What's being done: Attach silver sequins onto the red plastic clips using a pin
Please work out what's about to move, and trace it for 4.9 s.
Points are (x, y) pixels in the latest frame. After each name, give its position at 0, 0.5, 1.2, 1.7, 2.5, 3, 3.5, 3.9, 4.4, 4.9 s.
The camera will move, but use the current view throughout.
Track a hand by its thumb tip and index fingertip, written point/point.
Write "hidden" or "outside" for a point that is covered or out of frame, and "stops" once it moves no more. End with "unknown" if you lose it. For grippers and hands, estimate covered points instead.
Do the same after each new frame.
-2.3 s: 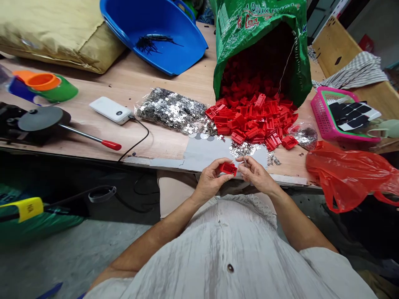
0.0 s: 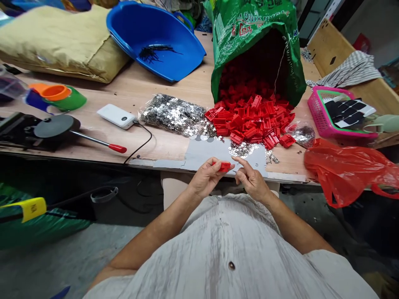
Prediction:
red plastic clip: (224, 167) (225, 170) (223, 186) hidden hidden hidden hidden hidden hidden hidden
left hand: (222, 163)/(218, 168) (221, 163)/(224, 165) (223, 181)/(220, 183) (229, 185)/(233, 184) (231, 171)/(239, 170) stops
right hand: (237, 173)/(232, 160) (232, 173)/(224, 164) (242, 147)/(243, 142) (238, 141)/(237, 140) (277, 160)/(276, 158) (278, 161)/(276, 159) (280, 162)/(279, 160) (281, 160)/(278, 158) (268, 157)/(264, 155) (271, 162)/(269, 162)

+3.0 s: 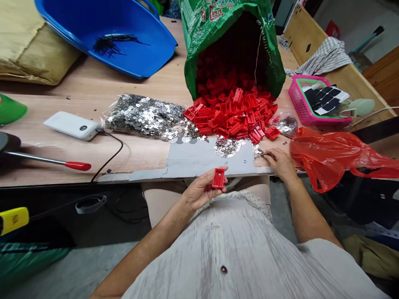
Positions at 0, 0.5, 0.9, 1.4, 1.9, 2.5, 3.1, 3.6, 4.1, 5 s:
yellow-handled pin tool: hidden hidden hidden hidden hidden hidden (240, 171) (234, 171) (235, 168) (231, 177)
left hand: (216, 172)/(225, 169) (218, 173)/(224, 169) (219, 174)/(225, 170) (220, 174)/(226, 170) (219, 174)/(225, 170) (221, 177)/(217, 170) (224, 179)/(218, 166) (223, 181)/(221, 169) (221, 181)/(215, 169) (222, 192)/(220, 179)
right hand: (266, 155)/(263, 153) (268, 155)/(267, 153) (268, 154)/(265, 153) (256, 153)/(252, 151) (259, 157)/(257, 157) (266, 161)/(264, 161) (236, 173)/(234, 173) (230, 174)/(228, 174) (228, 171)/(224, 172) (224, 185)/(227, 179)

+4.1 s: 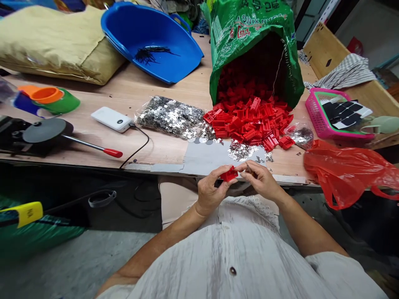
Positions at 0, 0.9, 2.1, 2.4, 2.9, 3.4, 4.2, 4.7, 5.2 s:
red plastic clip: (229, 174) (230, 184) (226, 173) (225, 174) (223, 173) (225, 174) (227, 175) stops
yellow-handled pin tool: (248, 171) (244, 179) hidden hidden hidden hidden (285, 182) stops
left hand: (234, 181)/(230, 169) (234, 192)/(233, 180) (225, 174)/(223, 166) (224, 175)/(222, 167) (223, 174)/(220, 166) (225, 175)/(222, 167) (227, 175)/(224, 168) stops
right hand: (242, 173)/(237, 173) (237, 186)/(239, 181) (273, 170)/(271, 168) (273, 169)/(271, 170) (275, 179)/(269, 169) (281, 183)/(275, 174) (282, 180)/(278, 176) (282, 181)/(279, 173) (283, 181)/(282, 177)

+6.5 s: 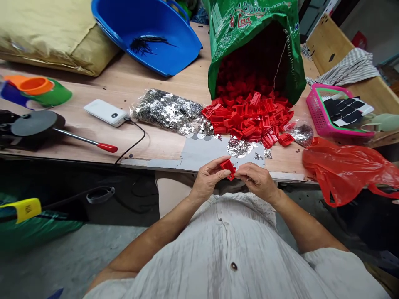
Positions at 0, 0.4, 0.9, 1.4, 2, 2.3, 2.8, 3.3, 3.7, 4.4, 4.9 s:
red plastic clip: (228, 169) (228, 170) (220, 163) (221, 164) (220, 165) (212, 160) (221, 171) (223, 188) hidden hidden hidden
red plastic clip: hidden hidden hidden hidden hidden hidden hidden hidden hidden (253, 132) (204, 160)
yellow-handled pin tool: (244, 176) (243, 173) (240, 168) (238, 170) (238, 166) (239, 163) hidden hidden hidden hidden hidden
left hand: (230, 172)/(229, 157) (230, 172)/(230, 159) (227, 171)/(225, 160) (226, 170)/(230, 160) (227, 170)/(228, 162) (217, 159)/(213, 155) (216, 162)/(220, 165) (221, 177)/(220, 181) (219, 178)/(217, 176) (229, 183)/(230, 177) (212, 164)/(206, 151)
right hand: (241, 175)/(234, 178) (236, 177)/(235, 174) (238, 170)/(231, 164) (235, 170)/(229, 169) (231, 171)/(227, 169) (240, 167)/(234, 160) (229, 174)/(222, 165) (240, 163)/(233, 161) (253, 140)/(249, 130) (248, 136)/(246, 133) (220, 146)/(220, 144)

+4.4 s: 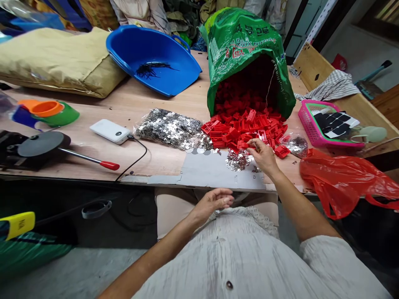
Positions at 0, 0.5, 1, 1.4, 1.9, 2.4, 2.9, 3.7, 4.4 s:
red plastic clip: (251, 146) (205, 175) (209, 182) (216, 183) (219, 186) (224, 191) (226, 192) (226, 197) (217, 189)
yellow-handled pin tool: hidden hidden hidden (239, 170) (238, 184) (239, 187) (245, 182) (242, 189) hidden
left hand: (230, 198)/(230, 191) (213, 179)/(206, 166) (215, 188)/(209, 178) (223, 190)/(216, 180) (227, 190)/(224, 183) (228, 193)/(228, 187) (231, 194)/(230, 188) (229, 205)/(226, 193) (218, 193)/(217, 183)
right hand: (246, 150)/(244, 147) (220, 160)/(220, 158) (225, 153)/(221, 150) (230, 172)/(227, 169) (231, 184)/(228, 185) (234, 188)/(228, 189) (232, 187)/(237, 186) (234, 200)/(235, 191) (235, 158)/(233, 158)

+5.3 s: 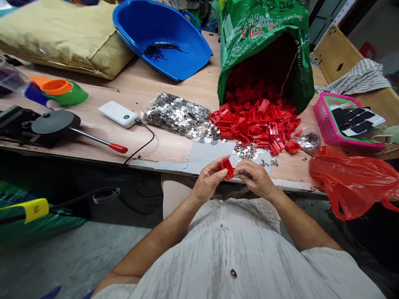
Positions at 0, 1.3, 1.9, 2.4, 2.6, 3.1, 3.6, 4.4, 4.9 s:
red plastic clip: (227, 169) (223, 168) (225, 169) (224, 168) (220, 167) (229, 177) (228, 187) hidden hidden
red plastic clip: hidden hidden hidden hidden hidden hidden hidden (266, 157) (232, 182)
left hand: (227, 171)/(229, 157) (229, 175)/(227, 164) (228, 174)/(232, 166) (229, 175)/(230, 168) (228, 171)/(224, 165) (226, 171)/(222, 177) (228, 183)/(223, 187) (241, 190)/(244, 181) (240, 176)/(239, 172)
right hand: (237, 174)/(234, 177) (241, 173)/(234, 168) (238, 175)/(232, 174) (234, 175)/(230, 174) (238, 174)/(233, 170) (236, 181)/(228, 173) (251, 174)/(245, 171) (270, 160)/(269, 165) (270, 166)/(269, 165)

